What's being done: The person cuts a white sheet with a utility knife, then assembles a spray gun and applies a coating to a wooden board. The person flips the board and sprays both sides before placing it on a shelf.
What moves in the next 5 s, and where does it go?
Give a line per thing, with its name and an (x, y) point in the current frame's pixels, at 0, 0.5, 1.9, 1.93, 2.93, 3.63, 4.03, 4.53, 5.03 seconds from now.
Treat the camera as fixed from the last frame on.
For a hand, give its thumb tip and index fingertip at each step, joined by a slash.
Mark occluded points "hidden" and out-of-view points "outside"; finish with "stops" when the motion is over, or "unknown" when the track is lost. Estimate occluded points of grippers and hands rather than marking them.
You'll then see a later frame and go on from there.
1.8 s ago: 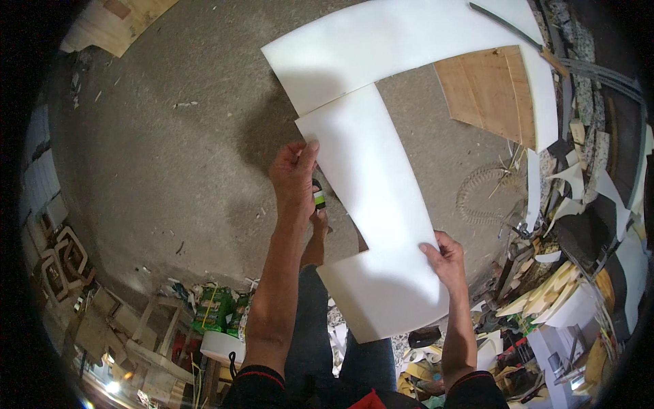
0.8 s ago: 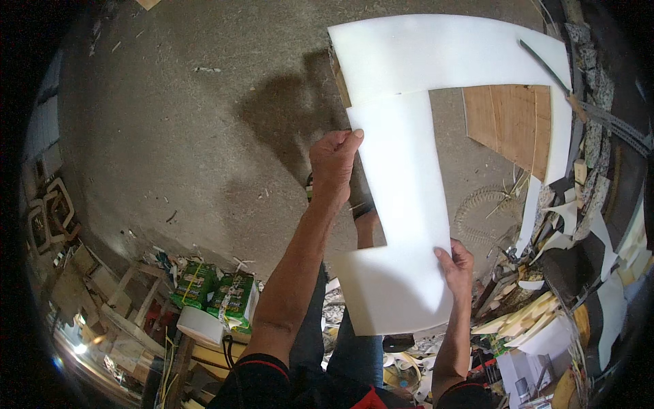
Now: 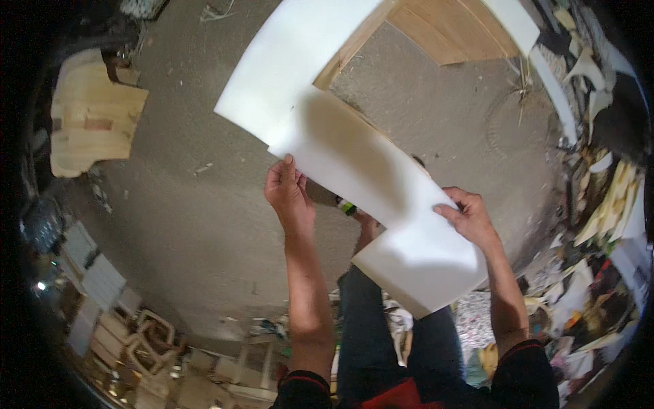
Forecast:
white foam sheet, long notched panel: (373, 184) (356, 198) (381, 209) (381, 211) (367, 195) (356, 168) (364, 147) (380, 141) (382, 153)
left hand: (289, 157)/(290, 163) (331, 154)/(305, 123) (363, 164)/(357, 126) (362, 164)/(357, 125) (367, 164)/(363, 126) (352, 156)/(336, 117) (350, 131)/(330, 95) (336, 144)/(305, 112) (294, 178)/(285, 165)
right hand: (437, 209)/(436, 196) (437, 212)/(438, 197) (442, 221)/(444, 213) (442, 223)/(444, 214) (430, 204)/(434, 200) (415, 204)/(432, 171) (355, 186)/(365, 138) (343, 160)/(349, 117) (316, 147)/(318, 99)

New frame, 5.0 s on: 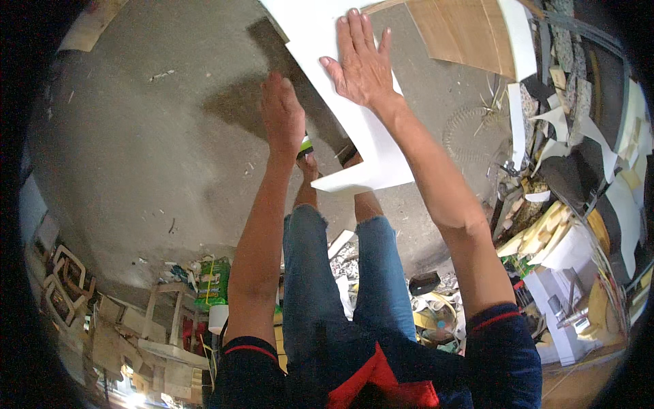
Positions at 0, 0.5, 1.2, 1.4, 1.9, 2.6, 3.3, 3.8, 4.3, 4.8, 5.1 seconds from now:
white foam sheet, long notched panel: (353, 107) (334, 98) (334, 98) (345, 99) (365, 110) (371, 119) (376, 123) (366, 91) stops
square white foam offcut: hidden hidden hidden hidden hidden hidden hidden (371, 174) (301, 245) (344, 209) (368, 186)
long knife with wooden handle: outside outside (515, 12) (526, 99) (458, 108) (446, 112) (425, 121) (420, 169) (425, 200) (389, 193) (393, 204)
left hand: (288, 86)/(276, 76) (281, 162)/(271, 151) (377, 191)/(388, 179) (389, 185)/(397, 159) (413, 187)/(404, 181) (411, 184)/(407, 183) (414, 180)/(409, 179) (405, 203)/(395, 207) (313, 229)/(309, 223) (346, 165)/(340, 160) (361, 156)/(355, 154)
right hand: (324, 65)/(348, 26) (418, 120)/(444, 92) (523, 22)/(516, 8) (527, 93)/(524, 83) (463, 102)/(461, 93) (465, 105)/(462, 96) (444, 114)/(441, 104) (436, 158)/(427, 148) (426, 199)/(425, 189) (399, 206)/(401, 194) (396, 207)/(399, 195)

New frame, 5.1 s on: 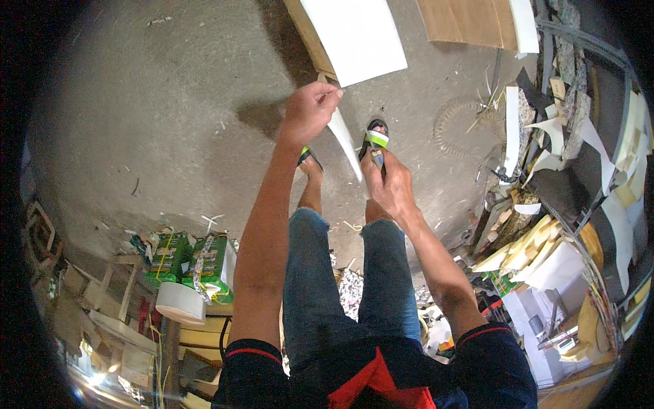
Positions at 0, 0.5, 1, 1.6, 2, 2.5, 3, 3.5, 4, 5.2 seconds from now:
square white foam offcut: (342, 133) (348, 125) (343, 120) (339, 131) (338, 131) (335, 133) (339, 132) (335, 140) (257, 139) (498, 251)
thin white foam strip: hidden hidden (337, 75) (325, 60) (324, 61) (313, 44) (306, 30) (303, 37) (224, 108) (533, 226)
long knife with wooden handle: (371, 146) (364, 136) (352, 102) (340, 69) (347, 80) (334, 55) (320, 25) outside (388, 84) (474, 271)
left hand: (337, 92)/(332, 94) (341, 85)/(338, 89) (336, 90)/(335, 92) (326, 97)/(327, 99) (322, 99)/(325, 101) (320, 101)/(321, 104) (318, 102)/(319, 105) (317, 106)/(318, 108) (237, 168)/(237, 170) (516, 238)/(513, 236)
right hand: (374, 166)/(379, 152) (372, 159)/(376, 148) (361, 137)/(365, 130) (348, 103)/(355, 102) (358, 121)/(365, 120) (344, 91)/(354, 94) (329, 58)/(341, 63) (312, 24)/(328, 31) (397, 155)/(410, 136) (463, 281)/(469, 276)

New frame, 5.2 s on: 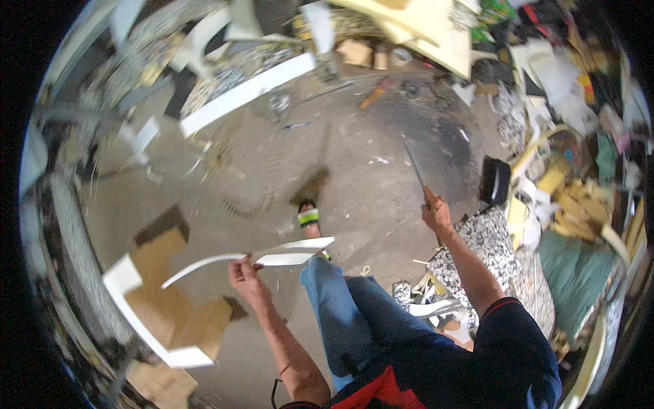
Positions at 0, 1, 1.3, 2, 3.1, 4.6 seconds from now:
square white foam offcut: (294, 251) (438, 88) (441, 73) (453, 54) (460, 52) (466, 54)
long knife with wooden handle: (418, 174) (473, 112) (469, 95) (447, 62) (451, 72) (470, 80)
thick yellow foam sheet: (419, 26) (419, 26) (434, 43) outside (464, 8) (465, 25)
left hand: (243, 261)/(245, 259) (437, 63)/(435, 72) (437, 32)/(428, 38) (466, 19)/(447, 12) (466, 23)/(453, 17) (466, 26)/(453, 22)
right hand: (424, 208)/(422, 189) (471, 129)/(475, 120) (471, 116)/(474, 104) (448, 76)/(447, 70) (456, 78)/(449, 77) (477, 90)/(472, 85)

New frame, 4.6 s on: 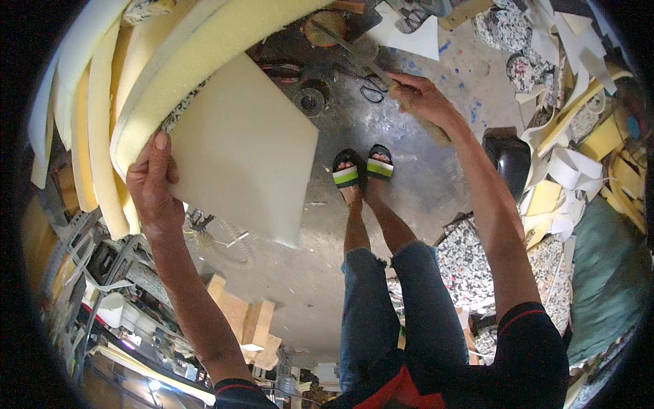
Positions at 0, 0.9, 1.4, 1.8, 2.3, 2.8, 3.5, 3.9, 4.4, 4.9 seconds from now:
square white foam offcut: (245, 148) (285, 188) hidden hidden hidden hidden hidden hidden hidden hidden
long knife with wooden handle: (373, 67) (479, 143) (550, 191) (560, 188) (570, 176) (572, 148) (393, 140) (266, 147) (258, 88) (300, 84)
thick yellow foam sheet: (189, 61) (276, 25) stops
left hand: (161, 138)/(161, 120) (257, 150)/(252, 145) unknown
right hand: (394, 89)/(386, 75) (473, 179)/(474, 159) (539, 207)/(535, 201) (549, 205)/(545, 203) (561, 199)/(556, 197) (567, 175)/(563, 172) (459, 167)/(449, 146) (299, 171)/(294, 150) (273, 121)/(281, 105) (292, 98)/(299, 84)

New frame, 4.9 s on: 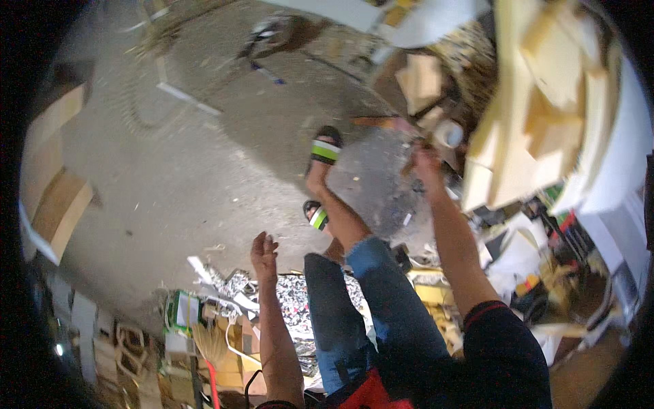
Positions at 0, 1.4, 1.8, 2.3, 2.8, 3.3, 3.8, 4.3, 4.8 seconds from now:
long knife with wooden handle: (421, 143) (428, 131) stops
metal spray gun with cup: (271, 36) (251, 78) (253, 125) (281, 132) (354, 169) (401, 182) (403, 185) (406, 189) (417, 202)
blue marker pen: (268, 74) (290, 107) (304, 145) (372, 176) hidden hidden hidden hidden hidden
clear plastic cup cover: hidden hidden hidden hidden hidden hidden (460, 213) (461, 225) (456, 226)
left hand: (268, 238)/(265, 233) (226, 109)/(231, 87) (229, 157)/(231, 135) (253, 167)/(258, 146) (330, 182)/(342, 171) (389, 184)/(397, 179) (392, 184)/(398, 179) (395, 194)/(406, 177) (418, 202)/(437, 182)
right hand: (415, 145)/(422, 143) (284, 118)/(289, 112) (302, 154)/(304, 149) (364, 188)/(369, 181) (439, 131)/(443, 134) (450, 193)/(462, 199) (461, 184)/(473, 186) (456, 189)/(469, 191) (453, 211)/(460, 215)

